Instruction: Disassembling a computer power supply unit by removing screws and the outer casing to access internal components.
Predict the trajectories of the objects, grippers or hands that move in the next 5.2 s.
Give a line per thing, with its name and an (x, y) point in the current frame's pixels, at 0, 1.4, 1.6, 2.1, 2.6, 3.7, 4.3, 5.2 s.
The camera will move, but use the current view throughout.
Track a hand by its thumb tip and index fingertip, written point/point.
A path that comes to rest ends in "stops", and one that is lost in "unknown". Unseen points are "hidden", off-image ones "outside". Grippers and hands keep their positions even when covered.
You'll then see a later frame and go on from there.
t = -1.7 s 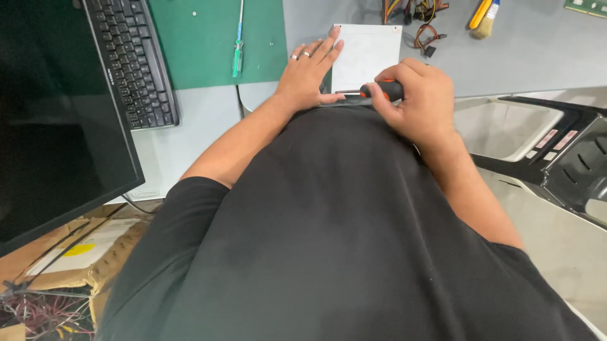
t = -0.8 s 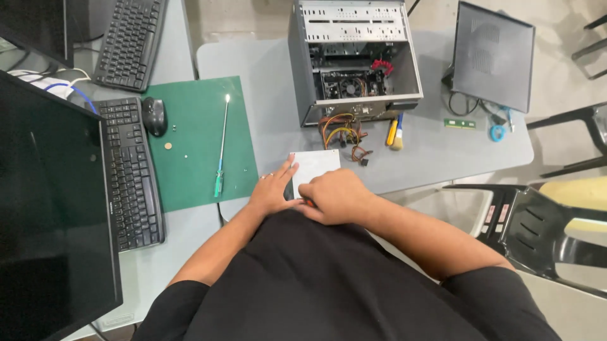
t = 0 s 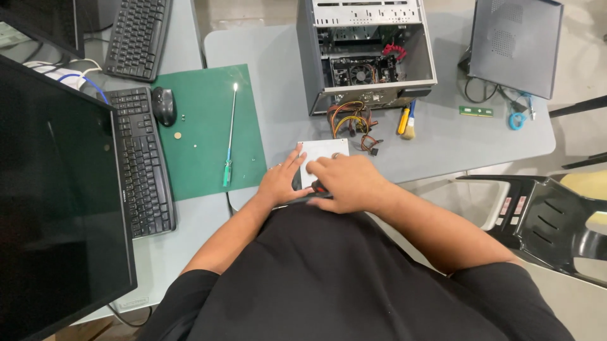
orange and black screwdriver: (318, 187) (311, 184) (320, 185) (356, 173) (397, 177) (377, 181) (370, 179) (369, 180)
left hand: (312, 194)/(305, 155) (304, 191)/(302, 187) (303, 191)/(302, 187) (304, 190)/(300, 188) (304, 185)/(298, 184) (303, 181)/(295, 181) (302, 184)/(298, 185) (301, 185)/(298, 188)
right hand: (315, 203)/(316, 175) (331, 198)/(317, 183) (325, 191)/(332, 180) (371, 180)/(369, 169) (409, 172)/(412, 173) (387, 177)/(389, 178) (364, 174)/(378, 179) (361, 190)/(373, 161)

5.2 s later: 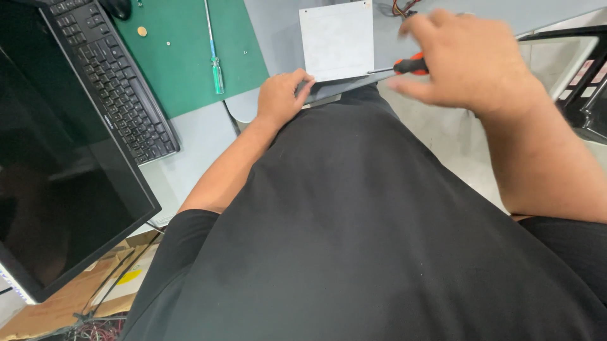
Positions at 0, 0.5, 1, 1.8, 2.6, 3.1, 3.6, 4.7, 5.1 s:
left hand: (311, 82)/(308, 86) (310, 82)/(306, 86) (362, 81)/(364, 67) (368, 81)/(364, 73) stops
right hand: (390, 84)/(410, 35) (408, 75)/(398, 53) (387, 75)/(410, 28) (399, 90)/(413, 48) (409, 69)/(416, 52) (409, 86)/(407, 48) (411, 73)/(418, 58) (418, 64)/(425, 50) (412, 77)/(409, 64)

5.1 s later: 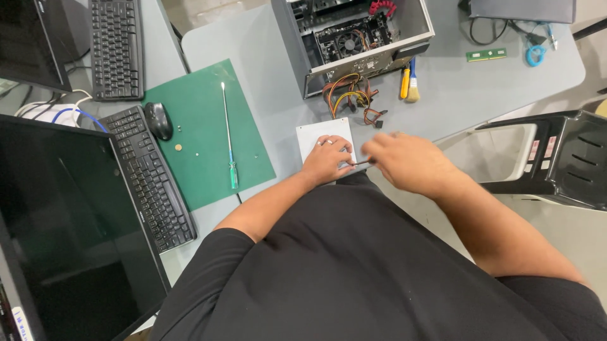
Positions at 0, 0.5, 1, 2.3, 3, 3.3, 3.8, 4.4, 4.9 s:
orange and black screwdriver: (371, 160) (399, 138) (411, 127) (351, 160) (329, 162) (333, 159) (327, 166) (317, 166) (318, 172)
left hand: (352, 168)/(349, 164) (353, 167)/(346, 168) (272, 130)/(273, 128) (311, 177)/(307, 165) (307, 177)/(308, 171) stops
right hand: (380, 166)/(376, 157) (420, 145)/(416, 146) (445, 119)/(448, 120) (365, 145)/(364, 148) (333, 147)/(338, 151) (340, 143)/(346, 146) (328, 160)/(336, 155) (306, 166)/(318, 155) (321, 173)/(311, 163)

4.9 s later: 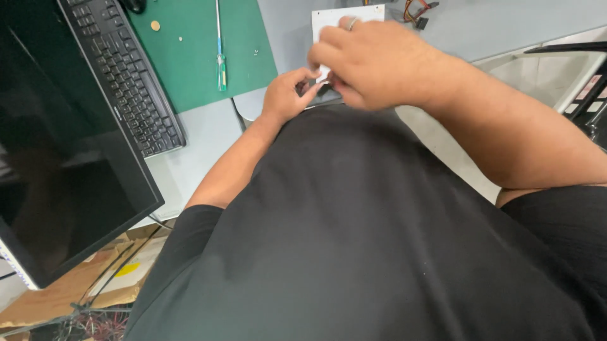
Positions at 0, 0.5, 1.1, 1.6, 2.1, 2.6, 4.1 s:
orange and black screwdriver: (334, 78) (326, 75) (333, 78) (339, 76) (343, 72) (330, 76) (324, 61)
left hand: (320, 85)/(319, 78) (318, 86)/(319, 81) (319, 84)/(320, 84) (319, 84)/(320, 83) (323, 83)/(318, 82) (316, 86)/(315, 81) (313, 85)/(302, 83)
right hand: (337, 79)/(326, 63) (334, 82)/(334, 57) (352, 80)/(333, 61) (334, 84)/(346, 56) (347, 72)/(360, 63) (350, 89)/(333, 75) (303, 76)/(308, 68)

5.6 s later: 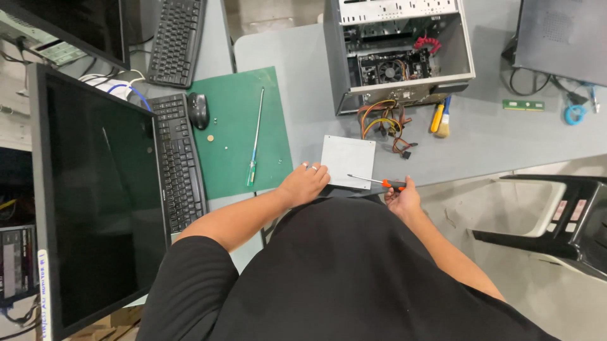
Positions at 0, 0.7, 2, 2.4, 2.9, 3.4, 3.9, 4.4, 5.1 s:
orange and black screwdriver: (385, 183) (385, 174) (366, 171) (344, 174) (335, 175) (325, 174) (315, 173) (333, 168) (377, 160)
right hand: (408, 178)/(397, 184) (412, 167)/(402, 176) (397, 148)/(388, 158) (353, 162)/(356, 167) (336, 166)/(341, 169) (321, 180)/(320, 165) (320, 172)/(311, 160) (359, 162)/(335, 169) (399, 169)/(398, 160)

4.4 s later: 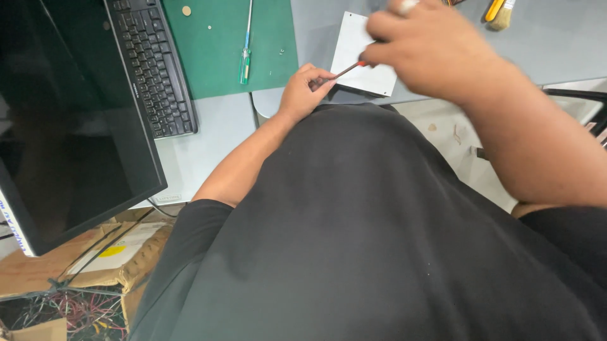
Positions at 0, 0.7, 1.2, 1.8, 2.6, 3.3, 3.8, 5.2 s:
orange and black screwdriver: (363, 62) (423, 53) (491, 88) (473, 98) (514, 61) (526, 41) (523, 26) (532, 21)
blue and yellow paintbrush: (506, 11) (506, 11) (506, 11) (506, 11) (506, 11) (506, 11) (506, 11) (489, 37)
left hand: (333, 82)/(336, 79) (334, 76)/(327, 82) (274, 49)/(275, 50) (289, 35)/(280, 32) (273, 52)/(275, 47) (266, 48)/(266, 49) (263, 49)/(263, 52) (368, 92)/(368, 29)
right hand: (403, 54)/(367, 63) (449, 68)/(451, 55) (491, 102)/(483, 111) (482, 111)/(474, 116) (510, 82)/(500, 83) (499, 58)/(518, 60) (492, 44)/(511, 39) (454, 62)/(462, 51)

